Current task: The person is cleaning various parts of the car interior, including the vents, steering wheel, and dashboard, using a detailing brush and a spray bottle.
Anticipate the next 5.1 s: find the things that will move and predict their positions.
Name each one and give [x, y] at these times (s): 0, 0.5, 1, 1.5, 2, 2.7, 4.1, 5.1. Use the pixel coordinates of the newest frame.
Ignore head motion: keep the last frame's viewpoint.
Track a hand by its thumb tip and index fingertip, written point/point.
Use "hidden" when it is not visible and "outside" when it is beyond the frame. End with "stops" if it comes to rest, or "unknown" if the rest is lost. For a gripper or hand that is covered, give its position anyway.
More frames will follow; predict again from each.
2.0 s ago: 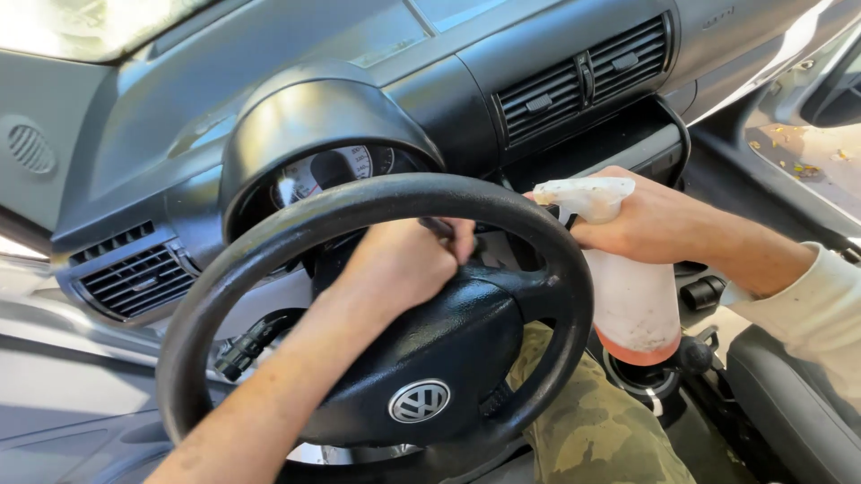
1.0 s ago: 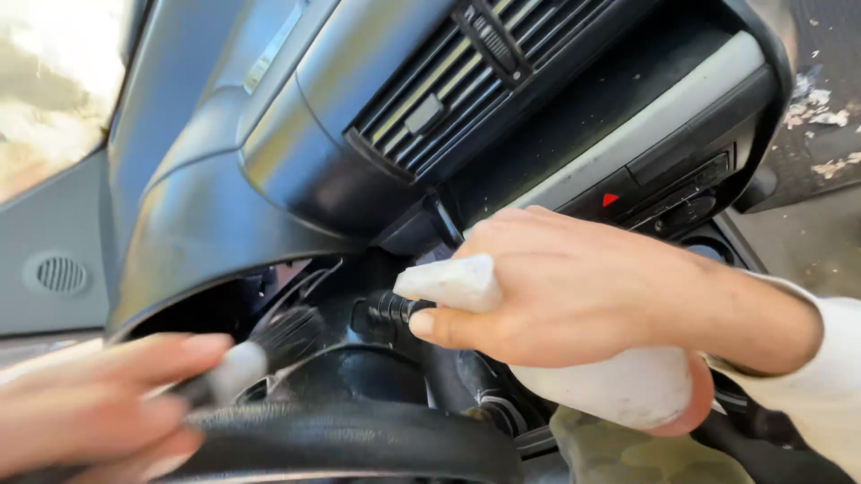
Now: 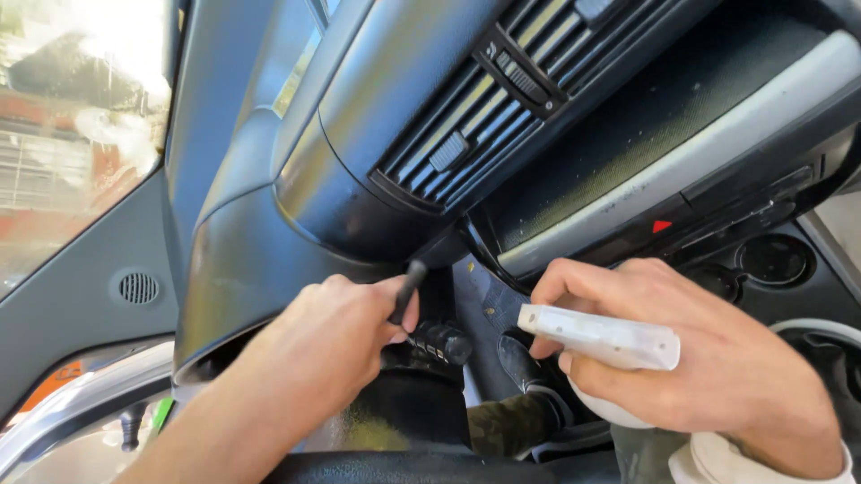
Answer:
white spray bottle: [608, 366] [634, 362] [653, 343] [662, 348] [670, 356] [709, 362] [670, 369] [718, 344]
black detailing brush: [405, 296] [501, 265] [511, 310] [525, 304] [427, 310] [583, 363] [545, 314] [534, 290]
left hand: [390, 328]/[397, 315] [478, 321]/[481, 308] [473, 340]/[481, 335] [496, 334]/[495, 331] [384, 339]/[397, 333] [554, 379]/[541, 378] [574, 363]/[582, 329] [506, 320]/[517, 338]
right hand: [564, 358]/[544, 331] [596, 364]/[571, 336] [628, 346]/[611, 324] [640, 358]/[621, 342] [646, 374]/[613, 348] [682, 373]/[635, 366] [635, 376]/[665, 386] [700, 356]/[665, 353]

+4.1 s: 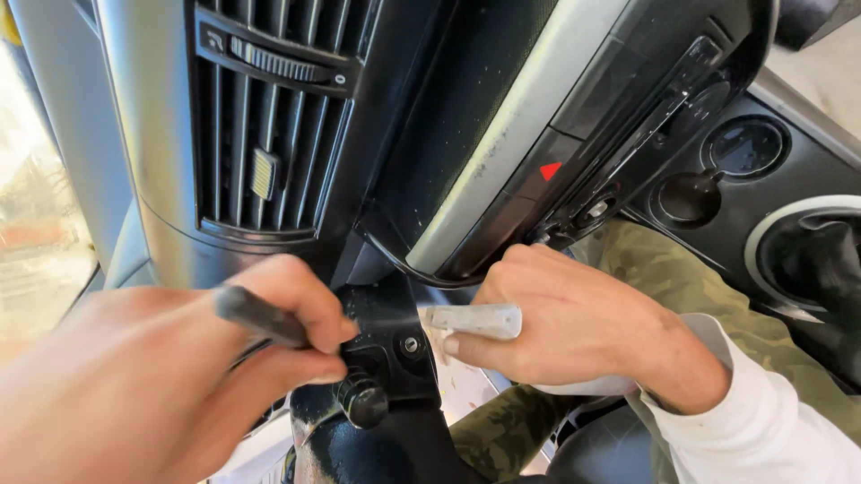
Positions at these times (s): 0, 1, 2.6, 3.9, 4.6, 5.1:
white spray bottle: [491, 327] [532, 292] [468, 283] [433, 324] [490, 361] [457, 360]
black detailing brush: [276, 323] [378, 286] [588, 437] [396, 237] [427, 240] [423, 278]
left hand: [317, 355]/[325, 324] [356, 320]/[367, 333] outside [419, 268]/[382, 240] [436, 250]/[411, 231] [395, 267]/[364, 258]
right hand: [452, 342]/[496, 342] [513, 308]/[494, 312] [461, 286]/[490, 283] [390, 334]/[422, 325] [443, 353]/[444, 340] [419, 345]/[418, 332]

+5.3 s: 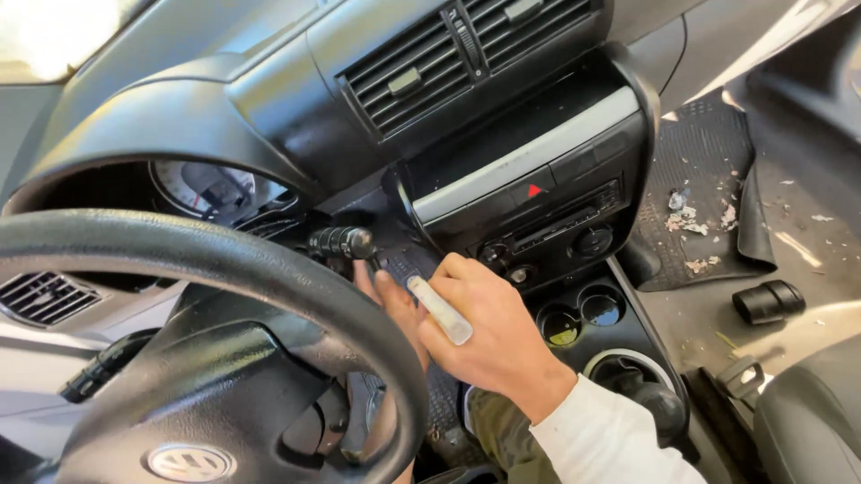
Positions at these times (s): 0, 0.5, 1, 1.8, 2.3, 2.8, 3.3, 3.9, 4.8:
white spray bottle: [449, 320] [454, 303] [439, 319] [423, 397] [417, 383] [440, 366] [463, 352] [483, 338] [457, 330]
black detailing brush: [375, 269] [406, 248] [432, 264] hidden hidden hidden hidden hidden hidden
left hand: [382, 281]/[359, 261] [412, 272]/[395, 248] [418, 284]/[402, 258] [391, 342]/[390, 334] [380, 355]/[380, 346] [366, 353]/[367, 343] [351, 356]/[351, 345] [375, 376]/[375, 367] [399, 373]/[399, 364]
right hand: [422, 321]/[428, 320] [432, 302]/[434, 299] [419, 321]/[422, 315] [416, 368]/[421, 365] [440, 357]/[457, 343] [450, 355]/[456, 354] [496, 364]/[500, 361] [521, 358]/[523, 356] [439, 267]/[441, 267]

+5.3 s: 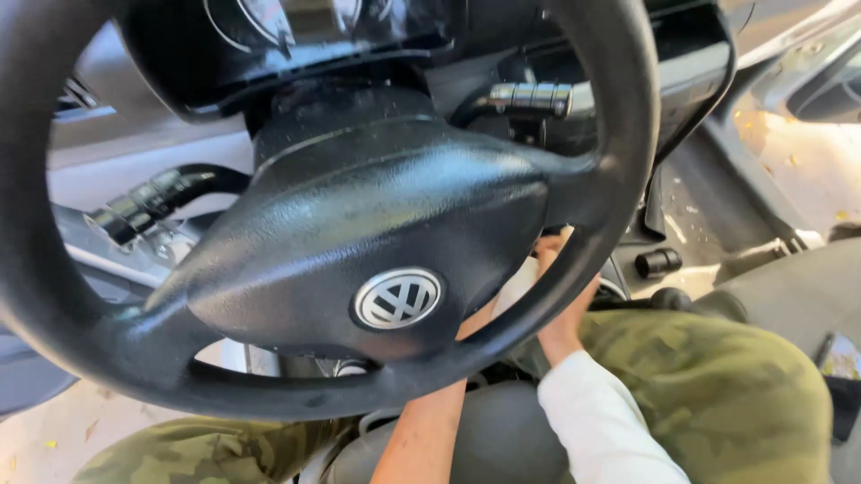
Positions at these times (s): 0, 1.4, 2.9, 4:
white spray bottle: [519, 285] [680, 277] [673, 268] [710, 267]
black detailing brush: hidden hidden [529, 253] [558, 258]
left hand: [463, 267]/[458, 258] [545, 276]/[526, 242] [546, 285]/[537, 281] [580, 261]/[551, 247]
right hand: [547, 252]/[544, 251] [650, 243]/[642, 244] [663, 256]/[637, 248] [706, 257]/[673, 243]

